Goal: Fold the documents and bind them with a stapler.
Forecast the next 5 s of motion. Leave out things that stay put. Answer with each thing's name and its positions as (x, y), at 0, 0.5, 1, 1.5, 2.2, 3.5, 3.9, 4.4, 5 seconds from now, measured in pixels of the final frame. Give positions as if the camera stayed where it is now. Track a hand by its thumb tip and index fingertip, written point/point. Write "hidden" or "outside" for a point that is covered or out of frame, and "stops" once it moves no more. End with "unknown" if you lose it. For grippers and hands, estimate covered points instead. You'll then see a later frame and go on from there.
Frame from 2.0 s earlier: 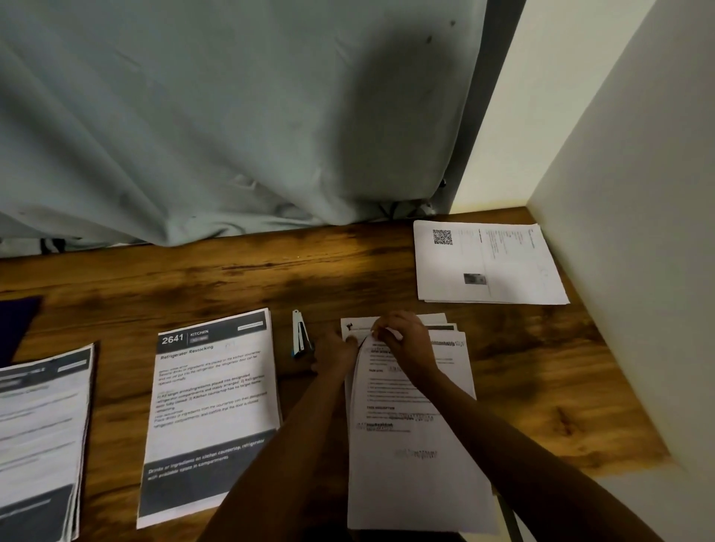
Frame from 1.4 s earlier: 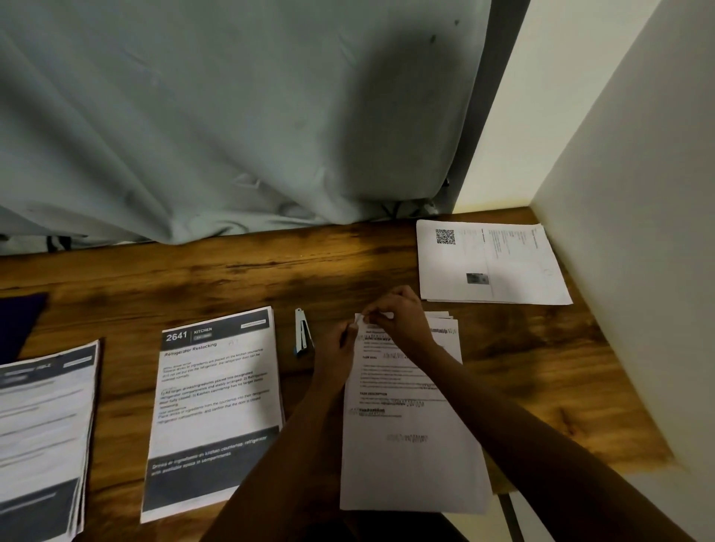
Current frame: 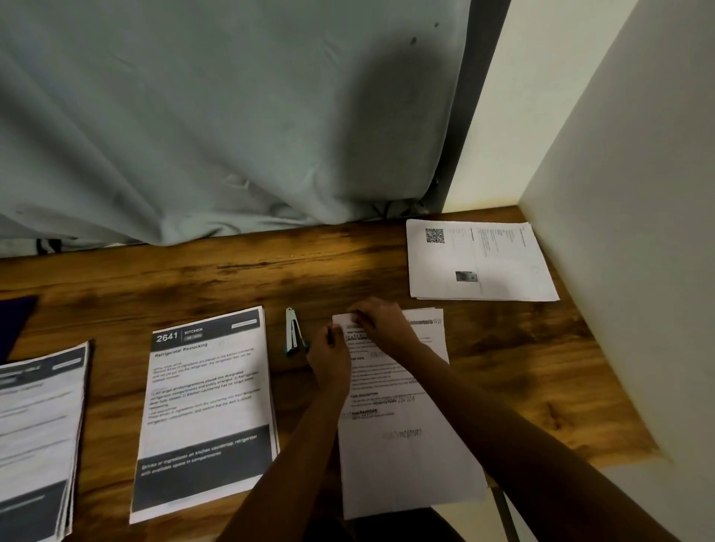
stack of white printed text sheets: (400, 408) (389, 397) (383, 330) (373, 303) (395, 400) (398, 405) (402, 402) (402, 403) (391, 406)
left hand: (333, 324)/(337, 328) (318, 326)/(324, 330) (312, 264)/(321, 264) (302, 261)/(315, 265) (330, 340)/(333, 345) (337, 347)/(339, 350) (341, 346)/(343, 345) (340, 338)/(342, 344) (320, 343)/(320, 339)
right hand: (356, 313)/(350, 313) (428, 318)/(426, 322) (430, 290)/(424, 280) (429, 290)/(431, 272) (432, 347)/(429, 342) (358, 323)/(347, 303) (343, 316)/(336, 313) (343, 321)/(338, 321) (319, 304)/(293, 301)

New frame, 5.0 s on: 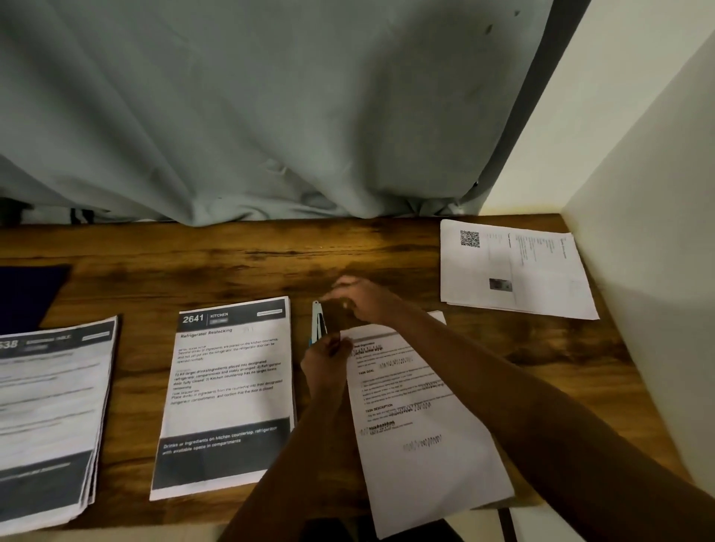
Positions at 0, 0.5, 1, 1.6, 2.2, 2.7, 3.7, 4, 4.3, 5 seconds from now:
small blue and silver stapler: (317, 322) (343, 311) (399, 280) (399, 284) (408, 275) (394, 291) (390, 299) stops
left hand: (347, 341)/(346, 337) (346, 341)/(347, 341) (351, 336)/(351, 334) (359, 328)/(359, 329) (359, 330)/(358, 331) (364, 329)/(364, 329) (364, 328)/(364, 327) (365, 328)/(365, 325) (370, 326)/(366, 321) (383, 333)/(374, 326)
right hand: (348, 300)/(323, 295) (356, 307)/(348, 298) (407, 275)/(401, 267) (409, 269)/(397, 266) (405, 270)/(400, 253) (397, 287)/(388, 272) (392, 295)/(385, 279) (389, 300)/(383, 282) (388, 300)/(380, 285) (386, 301)/(379, 289)

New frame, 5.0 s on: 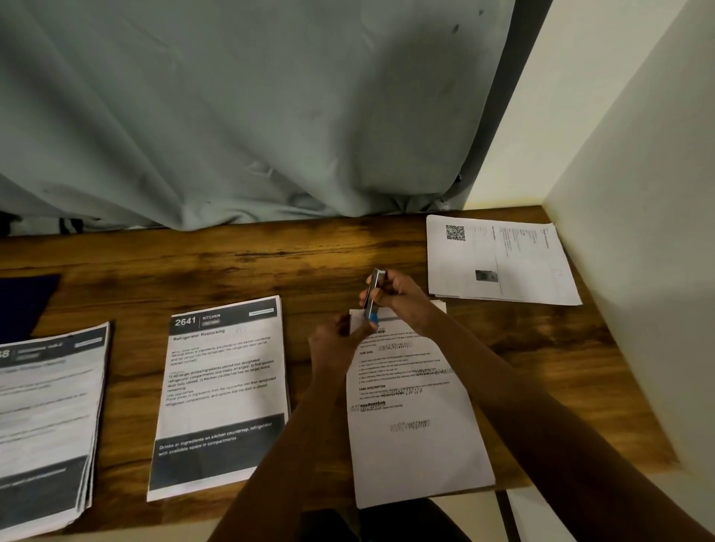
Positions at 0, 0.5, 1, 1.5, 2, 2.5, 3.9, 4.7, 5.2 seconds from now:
stack of white printed text sheets: (411, 398) (414, 397) (404, 396) (405, 393) (356, 425) stops
small blue and silver stapler: (374, 296) (375, 295) (452, 306) (473, 337) (480, 350) stops
stack of sheets with QR code and photo: (499, 259) (499, 259) (499, 259) (499, 259) (503, 257) (501, 244) (442, 332) (422, 389) (416, 403)
left hand: (372, 325)/(363, 318) (373, 324)/(365, 320) (349, 321)/(344, 320) (351, 319)/(333, 302) (438, 320)/(425, 288) (433, 325)/(419, 289) (368, 302)/(386, 312) (362, 329)/(355, 319) (365, 338)/(353, 326)
right hand: (374, 294)/(366, 283) (372, 294)/(366, 283) (441, 310)/(446, 299) (459, 338)/(476, 331) (496, 300)/(509, 282) (494, 300)/(496, 286) (481, 337)/(481, 324) (461, 347)/(468, 338) (386, 332)/(382, 305)

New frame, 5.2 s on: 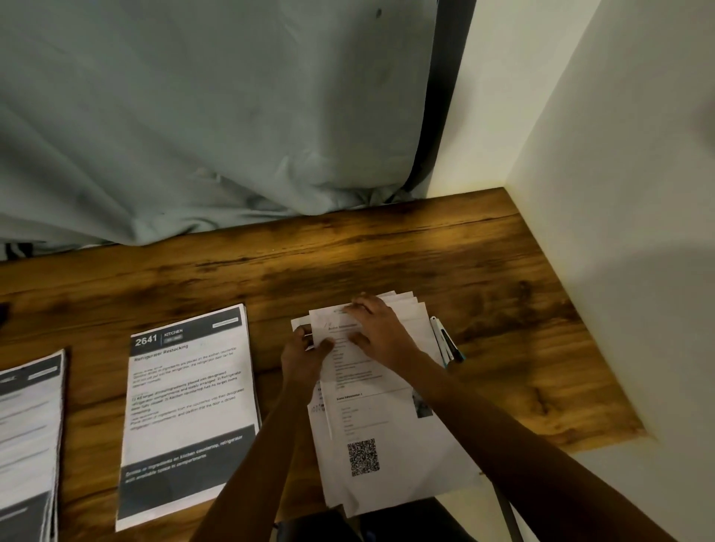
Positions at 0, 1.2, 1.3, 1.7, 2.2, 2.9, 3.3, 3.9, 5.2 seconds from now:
stack of sheets with QR code and photo: (385, 400) (391, 411) (391, 411) (393, 413) (397, 429) (391, 420) (388, 415) (399, 431) (397, 431)
left hand: (331, 340)/(319, 329) (332, 353)/(318, 323) (333, 352)/(317, 321) (326, 336)/(326, 329) (323, 331)/(321, 331) (326, 338)/(326, 336) (314, 341)/(317, 340) (334, 363)/(337, 355) (324, 336)/(322, 336)
right hand: (352, 332)/(346, 304) (394, 341)/(389, 335) (400, 342)/(394, 338) (383, 348)/(380, 343) (356, 348)/(353, 341) (347, 330)/(343, 328) (364, 319)/(354, 308) (363, 356)/(357, 347) (358, 351)/(358, 343)

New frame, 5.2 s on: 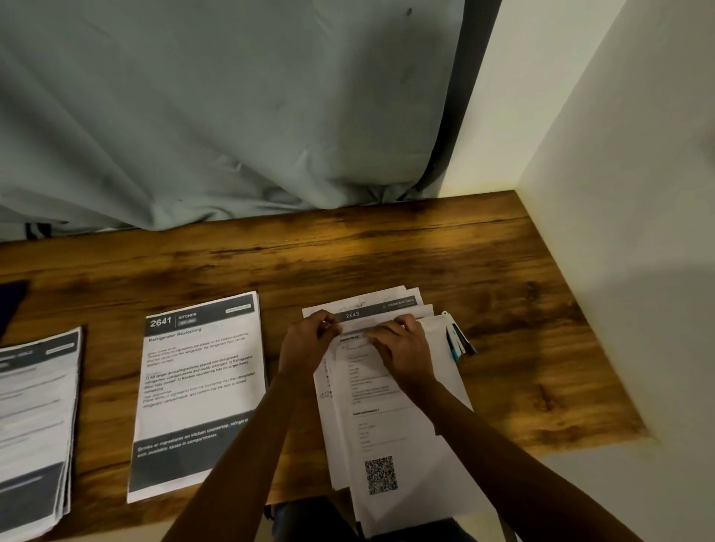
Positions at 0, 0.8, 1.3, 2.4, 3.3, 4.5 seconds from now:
stack of sheets with QR code and photo: (404, 418) (405, 421) (404, 421) (399, 418) (397, 393) (394, 391)
left hand: (335, 325)/(334, 324) (363, 365)/(361, 347) (345, 336)/(348, 335) (334, 337)/(342, 341) (319, 312)/(324, 323) (323, 320)/(328, 322)
right hand: (369, 339)/(369, 332) (374, 343)/(375, 324) (376, 344)/(374, 338) (366, 332)/(366, 326) (356, 310)/(351, 307) (343, 308)/(339, 299)

